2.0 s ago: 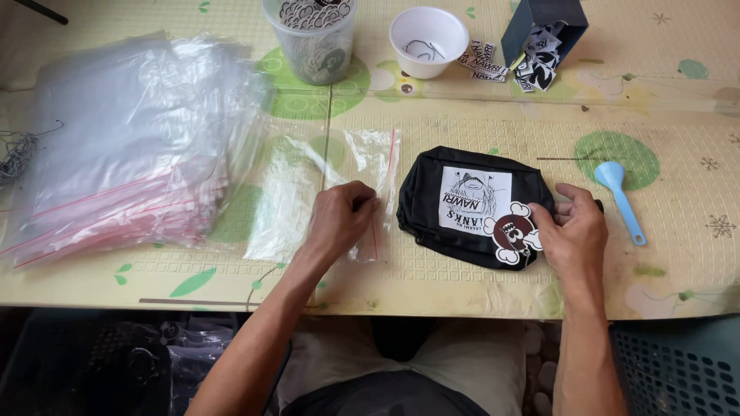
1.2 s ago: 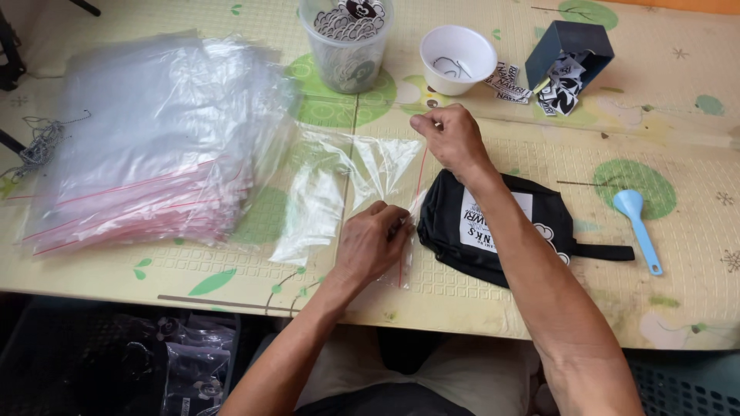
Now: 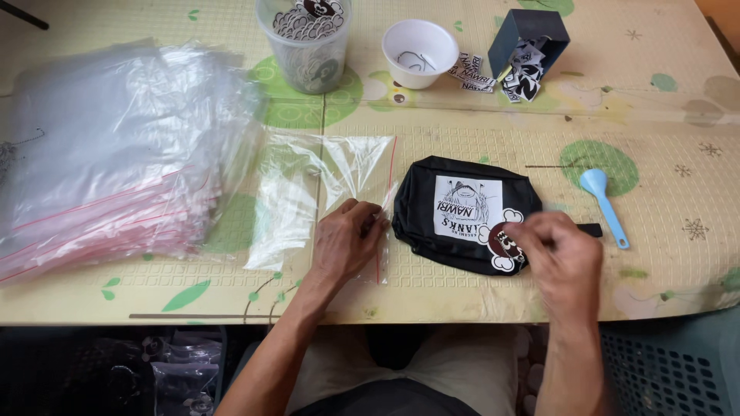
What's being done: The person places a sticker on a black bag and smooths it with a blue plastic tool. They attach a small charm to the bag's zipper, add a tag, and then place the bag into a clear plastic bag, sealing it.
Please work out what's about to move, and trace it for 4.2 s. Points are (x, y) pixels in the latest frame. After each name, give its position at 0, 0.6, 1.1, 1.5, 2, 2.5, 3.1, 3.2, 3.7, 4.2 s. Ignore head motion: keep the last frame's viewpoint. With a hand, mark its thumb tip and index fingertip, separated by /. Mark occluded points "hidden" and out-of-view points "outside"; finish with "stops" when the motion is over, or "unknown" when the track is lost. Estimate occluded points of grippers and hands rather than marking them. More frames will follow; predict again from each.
black pouch with white label and skull tag: (466, 215) (466, 215) (466, 215) (475, 207) (451, 206) (401, 202) (392, 207) (393, 207) (391, 199) (393, 191)
clear plastic zip bag with red seal: (323, 205) (323, 203) (325, 200) (324, 195) (322, 196) (312, 197) (316, 198) (317, 199) (320, 193) (323, 183)
left hand: (383, 221)/(379, 212) (384, 214)/(381, 211) (386, 212)/(383, 202) (372, 197)/(376, 187) (379, 202)/(382, 193) (383, 191)/(373, 182) (377, 176)/(371, 175) (379, 172)/(372, 173) (385, 182)/(383, 173) (378, 173)/(381, 163)
right hand: (498, 228)/(515, 247) (640, 361)/(648, 342) (562, 227)/(559, 227) (533, 213)/(538, 206) (496, 192)/(499, 184) (447, 186)/(450, 180) (443, 189)/(448, 186) (443, 191)/(448, 187) (446, 185)/(451, 182) (445, 176)/(454, 175)

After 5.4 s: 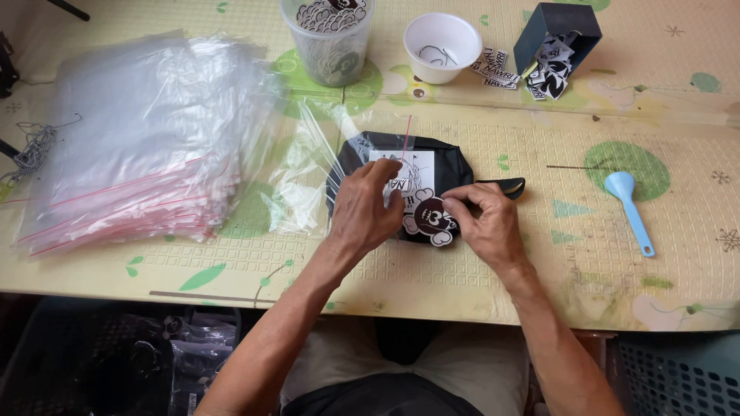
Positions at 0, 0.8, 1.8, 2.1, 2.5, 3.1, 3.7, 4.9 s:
black pouch with white label and skull tag: (401, 187) (401, 184) (385, 174) (367, 169) (350, 170) (385, 186) (414, 192) (425, 185)
clear plastic zip bag with red seal: (338, 172) (335, 171) (339, 172) (335, 171) (327, 172) (364, 181) (388, 187) (405, 176)
left hand: (399, 195)/(402, 167) (415, 226)/(408, 199) (397, 216)/(403, 200) (398, 210)/(403, 199) (407, 211)/(417, 205) (454, 230)/(461, 225) (363, 122)/(360, 123) (326, 137)/(321, 127)
right hand: (442, 202)/(442, 197) (426, 243)/(444, 186) (427, 212)/(448, 177) (421, 200)/(438, 175) (421, 170)/(430, 161) (457, 182)/(466, 170) (491, 188)/(505, 172) (514, 156)/(526, 167)

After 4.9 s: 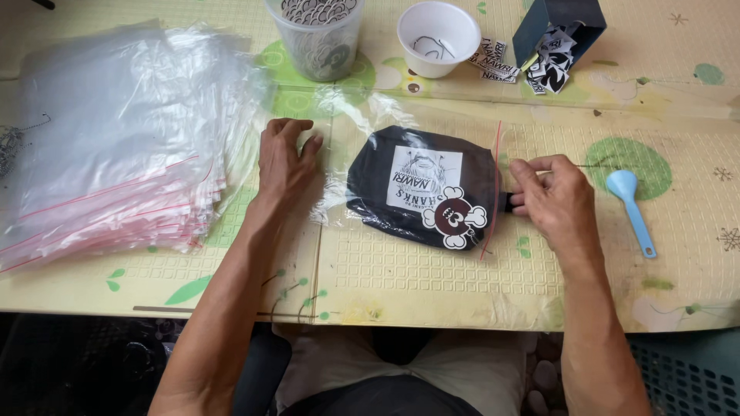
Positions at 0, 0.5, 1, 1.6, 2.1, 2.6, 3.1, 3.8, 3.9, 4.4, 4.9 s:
black pouch with white label and skull tag: (422, 187) (380, 174) (354, 166) (359, 170) (370, 177) stops
clear plastic zip bag with red seal: (401, 179) (392, 173) (375, 169) (386, 178) (395, 187) (391, 188) stops
left hand: (317, 138)/(311, 126) (286, 119)/(290, 113) (290, 134)/(277, 113) (316, 216)/(275, 156) (314, 227)/(286, 179) (388, 241)/(378, 206) (408, 252)/(399, 214) (427, 266)/(427, 233) stops
right hand: (515, 158)/(528, 169) (455, 179)/(479, 151) (449, 192)/(459, 160) (447, 227)/(475, 180) (487, 215)/(516, 185) (474, 200)/(477, 169) (496, 187)/(526, 162) (469, 155)/(485, 136) (464, 156)/(477, 137) (447, 160)/(446, 142) (440, 159)/(444, 146)

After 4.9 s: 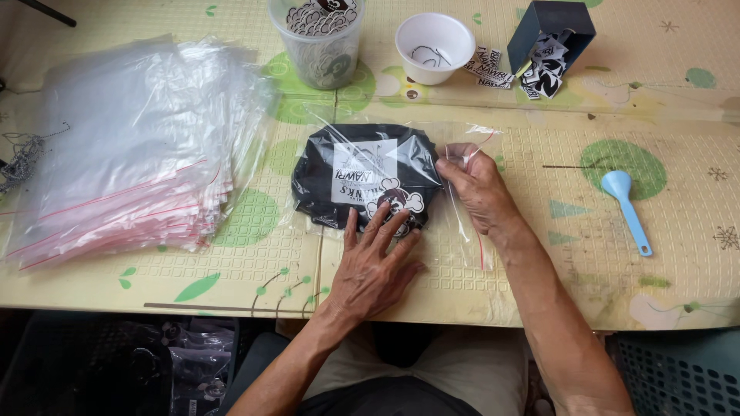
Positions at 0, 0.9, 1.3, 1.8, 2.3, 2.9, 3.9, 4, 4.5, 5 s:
black pouch with white label and skull tag: (365, 177) (365, 177) (370, 174) (369, 177) (371, 180) (372, 185) (368, 189) (370, 189) stops
left hand: (422, 263)/(420, 235) (422, 264)/(420, 237) (420, 265)/(420, 238) (420, 265)/(421, 236) (399, 238)/(378, 203) (292, 224)/(277, 197) (298, 117)/(285, 111) (295, 114)/(275, 100) (366, 132)/(353, 114) (431, 126)/(421, 105)
right hand: (435, 160)/(439, 148) (427, 166)/(426, 157) (423, 165)/(419, 164) (411, 175)/(412, 166) (476, 181)/(507, 152) (482, 194)/(503, 171) (483, 131)/(492, 122) stops

